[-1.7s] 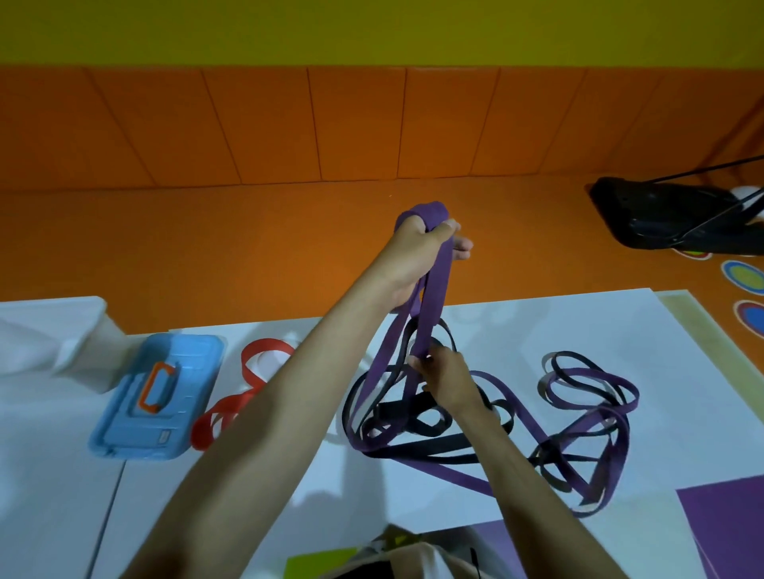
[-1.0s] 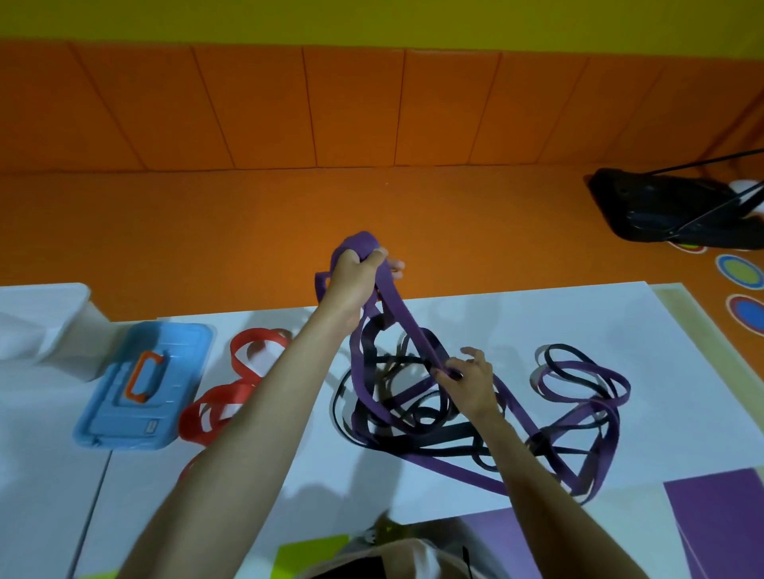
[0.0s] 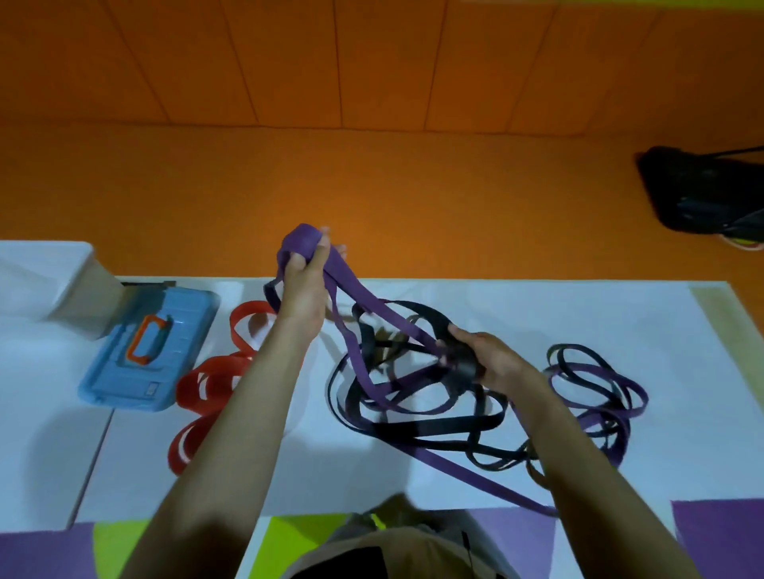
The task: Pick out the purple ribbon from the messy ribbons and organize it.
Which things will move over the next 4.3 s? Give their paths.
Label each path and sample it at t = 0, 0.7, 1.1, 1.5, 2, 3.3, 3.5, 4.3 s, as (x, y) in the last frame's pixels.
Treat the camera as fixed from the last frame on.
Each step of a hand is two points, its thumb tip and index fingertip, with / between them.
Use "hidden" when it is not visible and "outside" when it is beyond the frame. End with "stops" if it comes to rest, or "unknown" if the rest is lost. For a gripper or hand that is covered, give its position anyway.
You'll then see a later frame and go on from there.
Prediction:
purple ribbon: (370, 316) (369, 335) (361, 348) (352, 349) (357, 363) (327, 378) (323, 380) (365, 371)
black ribbon: (442, 382) (407, 389) (413, 407) (414, 413) (417, 402) (412, 386) (401, 391) (412, 377)
left hand: (324, 241)/(329, 232) (326, 277)/(328, 268) (302, 280)/(307, 288) (279, 290)/(291, 293) (334, 324)/(335, 318) unknown
right hand: (446, 324)/(436, 349) (479, 295)/(477, 249) (475, 305)/(470, 278) (482, 311)/(470, 291) (477, 314)/(470, 291) (423, 352)/(410, 344) (401, 366)/(387, 358) (456, 330)/(440, 320)

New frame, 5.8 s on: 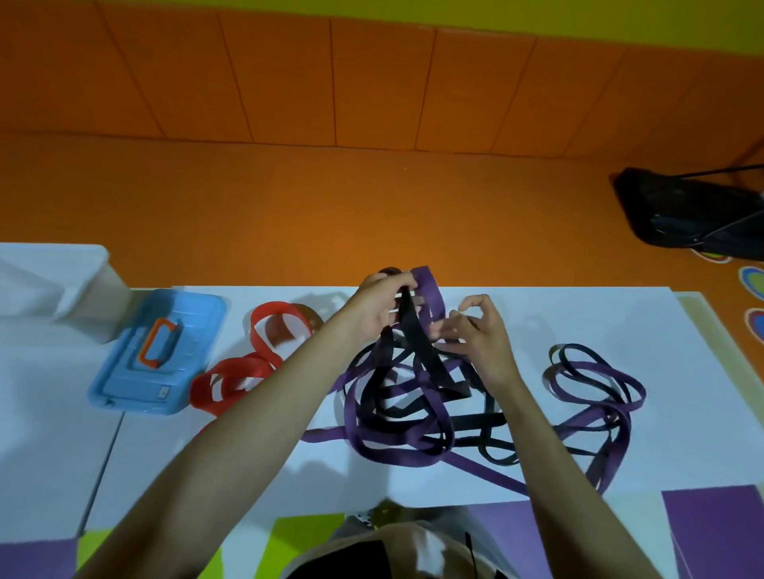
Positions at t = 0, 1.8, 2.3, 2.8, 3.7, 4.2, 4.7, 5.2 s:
purple ribbon: (424, 382) (442, 343) (439, 371) (481, 370) (498, 363) stops
black ribbon: (427, 364) hidden (370, 412) (398, 427) (391, 422) (389, 419) (406, 389) (421, 391)
right hand: (452, 314)/(458, 312) (412, 383)/(409, 380) (398, 413)/(388, 407) (526, 298)/(524, 300) (435, 412)/(433, 405) (425, 402)/(433, 393) (430, 327)/(413, 337) (463, 357)/(449, 359)

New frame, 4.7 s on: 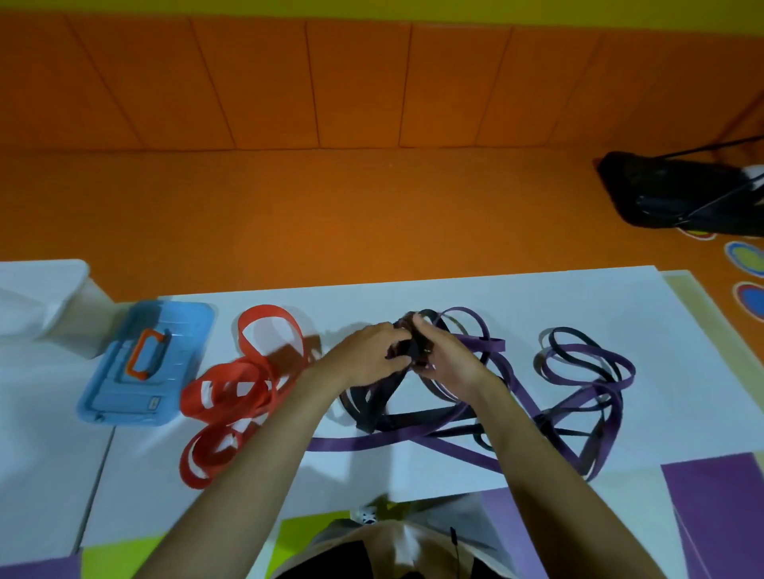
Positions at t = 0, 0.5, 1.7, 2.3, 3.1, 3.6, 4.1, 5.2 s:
purple ribbon: (489, 352) (489, 352) (406, 350) (440, 320) (503, 310) (479, 330) (488, 349) (489, 371)
black ribbon: (394, 382) (412, 385) (472, 387) (463, 395) (421, 409) (419, 402) (415, 385) (406, 381)
left hand: (409, 355)/(414, 343) (377, 379)/(366, 375) (370, 380)/(354, 363) (373, 348)/(367, 350) (423, 350)/(407, 333) (416, 373)/(409, 353) (409, 367)/(409, 364) (360, 319)/(356, 329)
right hand: (414, 318)/(399, 329) (450, 346)/(437, 349) (488, 355)/(489, 348) (480, 395)/(477, 378) (405, 375)/(407, 379) (429, 402)/(426, 385) (446, 376)/(440, 379) (485, 382)/(476, 387)

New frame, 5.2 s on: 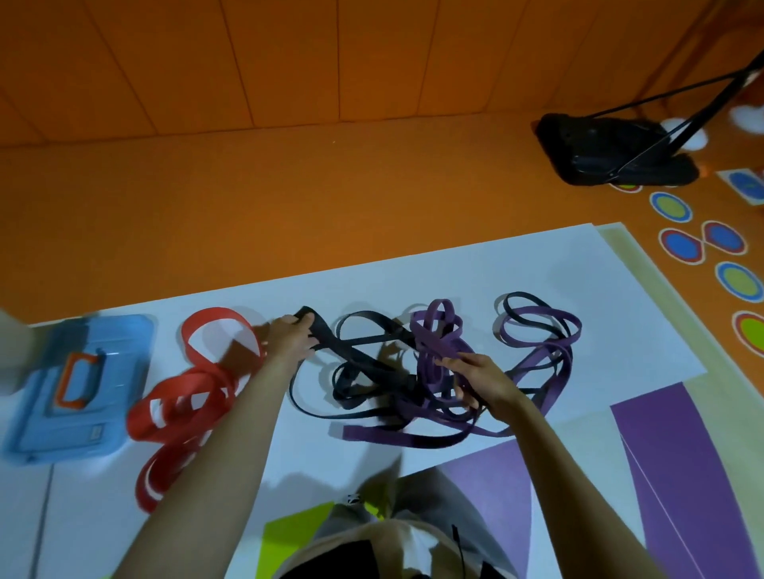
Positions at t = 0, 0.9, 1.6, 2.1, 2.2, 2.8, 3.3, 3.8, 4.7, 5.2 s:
purple ribbon: (444, 358) (469, 365) (495, 369) (505, 344) (502, 345) (496, 354) (476, 345) (441, 335) (374, 326) (395, 329)
black ribbon: (370, 368) (368, 363) (377, 381) (375, 384) (373, 387) (369, 382) (369, 382) (412, 398) (405, 376) (412, 376)
left hand: (313, 312)/(311, 323) (310, 348)/(314, 339) (422, 362)/(421, 339) (376, 309)/(380, 315) (380, 315)/(379, 319) (488, 388)/(466, 343) (427, 336)/(433, 347) (360, 324)/(390, 338) (316, 306)/(342, 304) (370, 354)/(340, 342)
right hand: (446, 360)/(438, 365) (494, 313)/(476, 321) (514, 280)/(491, 289) (526, 251)/(509, 262) (523, 259)/(510, 272) (511, 319)/(493, 298) (528, 369)/(532, 360) (459, 422)/(464, 392) (458, 393)/(464, 384) (507, 395)/(516, 383)

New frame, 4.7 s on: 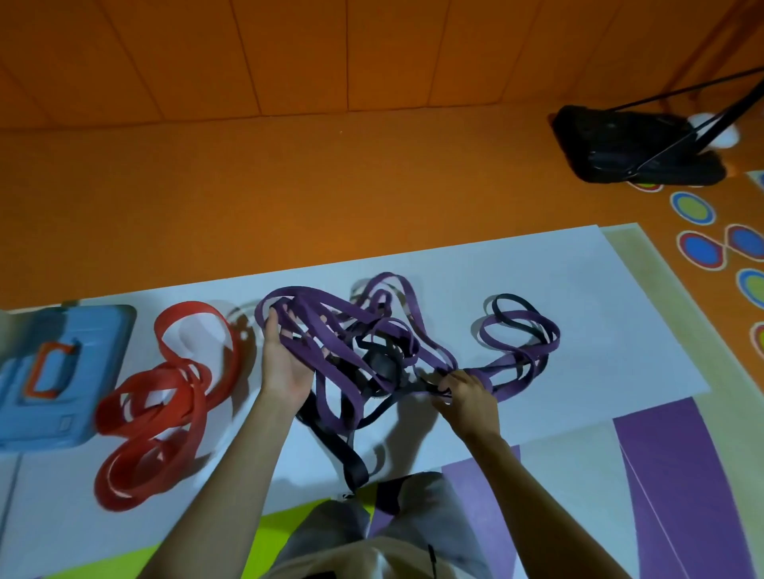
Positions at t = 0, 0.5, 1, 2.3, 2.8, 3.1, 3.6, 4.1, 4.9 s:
purple ribbon: (346, 328) (370, 332) (373, 332) (422, 330) (413, 330) (406, 325) (413, 349) (396, 342) (406, 326)
black ribbon: (376, 382) (380, 384) (380, 384) (380, 384) (380, 384) (380, 384) (404, 390) (418, 374) (404, 382)
left hand: (279, 308)/(307, 305) (339, 358)/(308, 345) (313, 378)/(285, 352) (468, 362)/(444, 324) (497, 338)/(494, 348) (458, 312)/(460, 313) (425, 300)/(425, 297) (395, 291)/(397, 292) (431, 253)/(422, 244)
right hand: (435, 401)/(442, 392) (486, 406)/(497, 394) (492, 401)/(491, 406) (546, 333)/(552, 340) (506, 354)/(496, 355) (536, 368)/(542, 367) (484, 370)/(482, 372) (508, 327)/(496, 321) (538, 292)/(543, 273)

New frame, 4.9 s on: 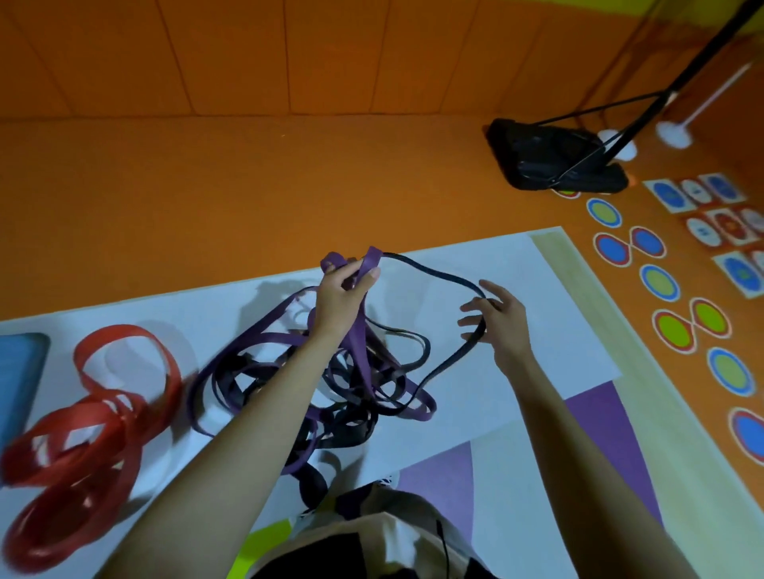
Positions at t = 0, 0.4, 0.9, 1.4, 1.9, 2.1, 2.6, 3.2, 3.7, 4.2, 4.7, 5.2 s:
purple ribbon: (356, 340) (335, 345) (332, 337) (354, 341) (376, 341) (377, 340) (420, 358) (402, 339) (364, 337) (363, 336) (387, 317) (380, 302)
black ribbon: (352, 406) (383, 399) (407, 388) (425, 385) (431, 395) (422, 383) (441, 388) stops
left hand: (376, 269)/(368, 259) (401, 274)/(424, 292) (414, 322)/(419, 315) (426, 365)/(439, 362) (461, 374)/(443, 395) (442, 344)/(420, 388) (425, 287)/(423, 304) (415, 237)/(394, 249) (340, 225)/(351, 220) (289, 248)/(292, 256) (421, 275)/(407, 218) (391, 211)/(388, 219)
right hand: (476, 301)/(479, 283) (442, 300)/(434, 279) (446, 297)/(445, 303) (450, 320)/(447, 316) (455, 284)/(463, 274) (458, 279)/(467, 267) (487, 283)/(486, 268) (507, 262)/(502, 271) (510, 281)/(510, 280) (505, 270)/(498, 260) (432, 225)/(412, 219) (407, 328)/(396, 318)

